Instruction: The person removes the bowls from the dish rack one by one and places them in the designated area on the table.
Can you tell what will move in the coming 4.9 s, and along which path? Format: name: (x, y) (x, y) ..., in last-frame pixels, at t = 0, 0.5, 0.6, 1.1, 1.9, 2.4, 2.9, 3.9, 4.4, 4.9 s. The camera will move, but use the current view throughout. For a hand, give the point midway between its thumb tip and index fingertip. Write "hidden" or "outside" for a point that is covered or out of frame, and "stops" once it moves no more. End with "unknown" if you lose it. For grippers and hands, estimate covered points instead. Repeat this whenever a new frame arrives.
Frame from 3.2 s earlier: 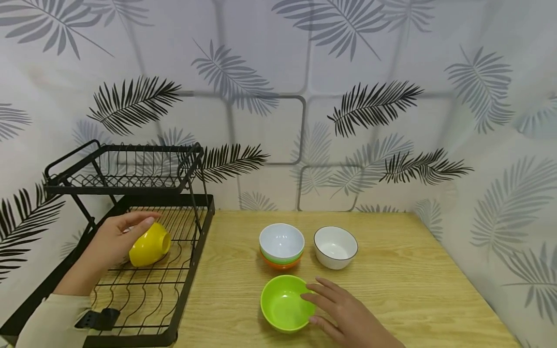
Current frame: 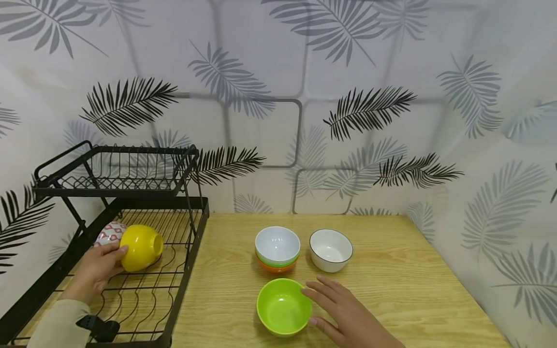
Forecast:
yellow bowl: (141, 247) (142, 247) (142, 246) (144, 240) (148, 242) (148, 248) (162, 251) (194, 259) (212, 262) (233, 273)
left hand: (137, 238) (138, 237) (140, 237) (144, 232) (147, 235) (147, 243) (157, 245) (186, 257) (205, 271) (225, 291)

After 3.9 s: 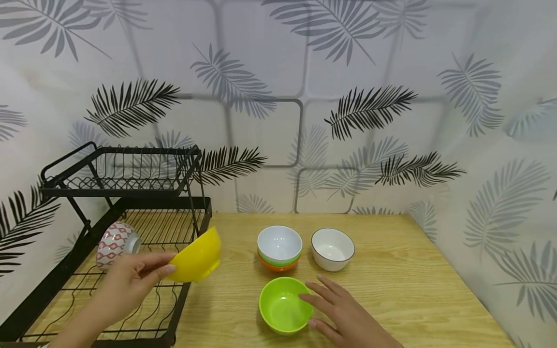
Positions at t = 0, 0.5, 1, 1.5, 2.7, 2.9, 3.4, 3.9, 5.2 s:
yellow bowl: (196, 258) (213, 261) (234, 272) (255, 276) (288, 285) (290, 289) (291, 291) (288, 292) (287, 300)
left hand: (189, 255) (207, 270) (226, 289) (243, 289) (274, 298) (277, 303) (274, 298) (262, 289) (232, 263)
right hand: (303, 298) (303, 297) (302, 296) (302, 291) (299, 301) (303, 307) (301, 307) stops

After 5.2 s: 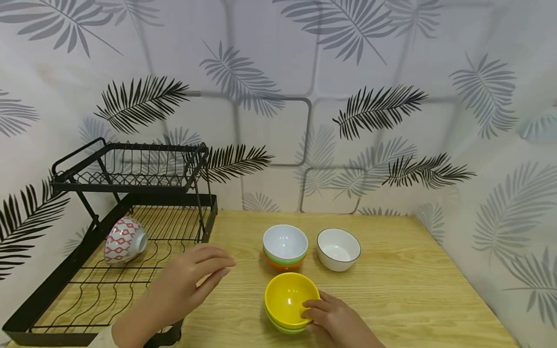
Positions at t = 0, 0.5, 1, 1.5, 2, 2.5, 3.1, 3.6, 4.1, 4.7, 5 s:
red-and-white patterned bowl with blue interior: (125, 241) (125, 241) (125, 241) (125, 241) (125, 241) (125, 241) (131, 238) (132, 238) (130, 238) (139, 233) (141, 233)
left hand: (238, 261) (215, 246) (185, 230) (160, 218) (148, 214) (136, 216) (129, 227) (129, 230) (130, 230) (138, 227) (143, 227)
right hand: (303, 309) (305, 310) (308, 303) (311, 300) (312, 297) (315, 288) stops

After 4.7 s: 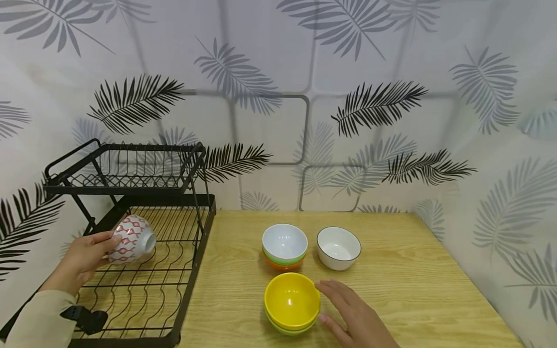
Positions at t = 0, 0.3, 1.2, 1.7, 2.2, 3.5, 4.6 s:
red-and-white patterned bowl with blue interior: (132, 239) (134, 239) (136, 240) (149, 243) (173, 255) (261, 284) (294, 288)
left hand: (135, 229) (140, 229) (146, 229) (153, 233) (174, 244) (258, 305) (289, 311)

